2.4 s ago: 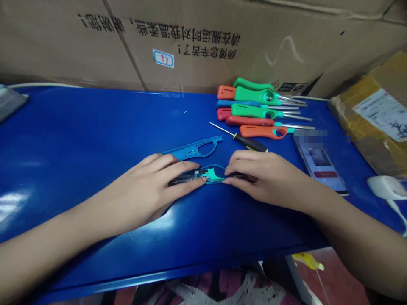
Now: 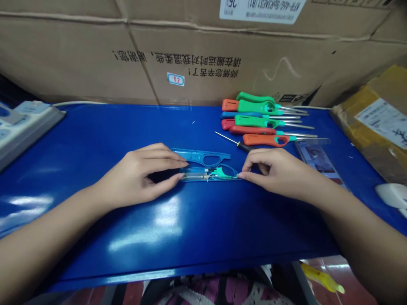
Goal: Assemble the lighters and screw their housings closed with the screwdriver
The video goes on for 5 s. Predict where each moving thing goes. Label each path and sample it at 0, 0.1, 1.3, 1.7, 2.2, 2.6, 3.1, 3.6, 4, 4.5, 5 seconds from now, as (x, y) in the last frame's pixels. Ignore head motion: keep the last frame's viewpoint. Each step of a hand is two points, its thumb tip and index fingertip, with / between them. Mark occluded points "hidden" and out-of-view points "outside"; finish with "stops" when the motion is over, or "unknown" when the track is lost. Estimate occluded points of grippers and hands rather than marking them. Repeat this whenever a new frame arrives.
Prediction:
blue lighter housing cover: (198, 158) (198, 157) (206, 169) (206, 171) hidden hidden hidden hidden hidden hidden hidden
left hand: (181, 176)/(192, 169) (175, 168)/(185, 161) (185, 160)/(186, 162) (186, 158)/(188, 163) (192, 184)/(195, 166) stops
right hand: (240, 174)/(247, 177) (240, 171)/(244, 175) (229, 176)/(219, 155) (227, 180)/(220, 162) (226, 181)/(219, 166) (225, 180)/(217, 164) stops

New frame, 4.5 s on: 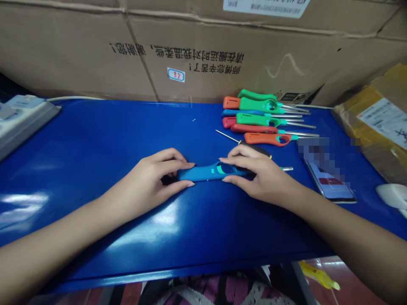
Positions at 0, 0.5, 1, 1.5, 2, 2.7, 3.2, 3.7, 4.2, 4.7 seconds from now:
blue utility lighter: (213, 172) (212, 172) (214, 174) (212, 171) (211, 170) (206, 178) (208, 180) (209, 185) (206, 168) (206, 170)
left hand: (194, 182)/(198, 167) (192, 182)/(197, 165) (193, 183)/(195, 173) (186, 175)/(192, 168) (190, 181)/(196, 169) (195, 165)/(203, 170) (201, 191)/(208, 176) (203, 197)/(215, 183) (187, 168)/(189, 163) (186, 168)/(186, 165)
right hand: (224, 177)/(217, 162) (226, 178)/(216, 162) (227, 180)/(225, 174) (228, 176)/(228, 172) (232, 175)/(230, 168) (223, 191)/(214, 168) (223, 188)/(212, 173) (222, 193)/(211, 178) (230, 175)/(228, 172) (224, 179)/(225, 172)

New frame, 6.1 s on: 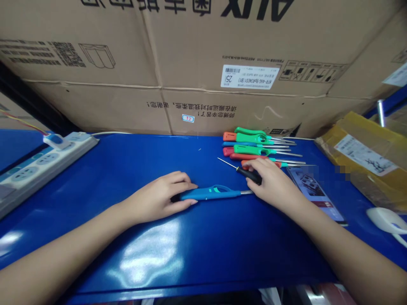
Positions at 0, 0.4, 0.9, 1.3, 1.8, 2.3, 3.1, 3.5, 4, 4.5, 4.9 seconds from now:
blue utility lighter: (212, 193) (212, 197) (212, 198) (211, 199) (215, 202) (221, 206) (220, 206) stops
black and yellow screwdriver: (242, 171) (236, 167) (226, 168) (220, 162) (228, 152) (236, 168) (230, 174) (227, 175) (218, 184) (205, 180) (193, 185)
tiny silver screw: (200, 149) (200, 149) (200, 149) (198, 150) (206, 164) (204, 193) (201, 198) (200, 199) (198, 198) (194, 201) (195, 208)
left hand: (193, 203)/(201, 191) (195, 191)/(201, 190) (197, 205)/(201, 195) (196, 206)/(202, 195) (199, 210)/(205, 198) (204, 209)/(207, 191) (201, 202)/(203, 201) (199, 202)/(199, 203) (195, 201)/(197, 204) (203, 213)/(202, 191) (200, 220)/(204, 204)
right hand: (249, 178)/(244, 170) (241, 174)/(237, 168) (231, 173)/(226, 168) (223, 165)/(220, 161) (231, 147)/(233, 143) (243, 147)/(243, 158) (239, 153)/(239, 162) (237, 156)/(237, 162) (229, 173)/(229, 173) (206, 156)/(212, 161) (186, 160)/(198, 170)

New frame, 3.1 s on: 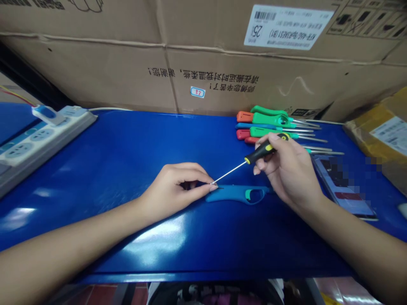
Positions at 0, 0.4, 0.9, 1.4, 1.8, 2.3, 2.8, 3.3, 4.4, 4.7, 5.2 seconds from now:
black and yellow screwdriver: (253, 158) (251, 160) (247, 169) (241, 163) (221, 169) (219, 167) (221, 169) (218, 174) (224, 173) (241, 162) (233, 170)
tiny silver screw: (212, 184) (211, 184) (209, 184) (206, 191) (205, 198) (204, 196) (206, 195) (206, 195) (204, 196) (213, 192) hidden
left hand: (216, 189)/(217, 188) (213, 189)/(212, 189) (208, 187)/(210, 190) (218, 201)/(216, 177) (213, 207)/(217, 190) (213, 205)/(217, 190) (213, 205)/(218, 189) (214, 204)/(220, 187) (214, 204)/(218, 187) (210, 198)/(214, 194) (211, 190)/(214, 193)
right hand: (268, 132)/(264, 144) (267, 136)/(263, 144) (261, 156)/(260, 157) (248, 125)/(251, 136) (210, 135)/(223, 150) (212, 135)/(223, 149) (211, 143)/(224, 154) (209, 156)/(214, 153) (220, 147)/(231, 144) (239, 121)/(245, 127) (224, 143)/(229, 145)

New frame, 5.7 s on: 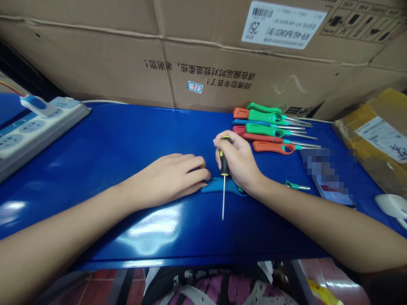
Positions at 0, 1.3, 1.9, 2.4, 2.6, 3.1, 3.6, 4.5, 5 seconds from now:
black and yellow screwdriver: (225, 168) (222, 165) (222, 166) (230, 158) (234, 159) (237, 157) (235, 137) (238, 133) (239, 133)
left hand: (205, 184)/(205, 180) (209, 185)/(196, 185) (208, 184)/(197, 188) (204, 167)/(210, 164) (200, 161)/(205, 156) (198, 162)/(205, 161) (203, 164)/(204, 158) (203, 162)/(202, 160) (204, 162)/(201, 156)
right hand: (213, 139)/(218, 142) (212, 138)/(215, 141) (211, 137)/(215, 141) (217, 130)/(221, 134) (204, 142)/(217, 147) (220, 116)/(219, 140) (251, 94)/(241, 119) (262, 97)/(250, 118) (264, 99)/(251, 118)

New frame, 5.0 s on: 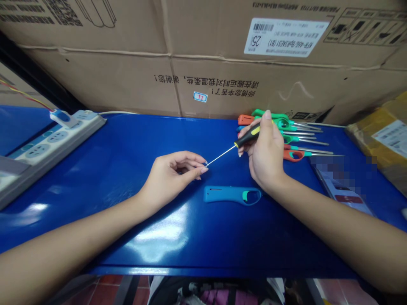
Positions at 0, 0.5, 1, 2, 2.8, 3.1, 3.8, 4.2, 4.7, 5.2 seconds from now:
black and yellow screwdriver: (243, 141) (243, 140) (243, 141) (242, 144) (239, 141) (236, 149) (221, 166) (220, 168) (218, 172) (201, 169)
tiny silver screw: (207, 165) (206, 166) (207, 165) (208, 168) (207, 168) (203, 186) (197, 197) (197, 197) (197, 198) hidden
left hand: (208, 170)/(206, 163) (209, 170)/(206, 163) (209, 169)/(206, 164) (210, 173)/(208, 167) (212, 175)/(209, 162) (217, 207)/(219, 176) (214, 205)/(214, 189) (213, 205)/(214, 189) (214, 205)/(217, 187) (213, 206)/(214, 189)
right hand: (267, 108)/(255, 126) (269, 107)/(255, 127) (268, 107)/(256, 128) (271, 112)/(254, 127) (255, 115)/(248, 115) (248, 117)/(240, 116) (222, 151)/(222, 141) (220, 157)/(219, 145) (213, 166)/(215, 136) (202, 168)/(186, 152)

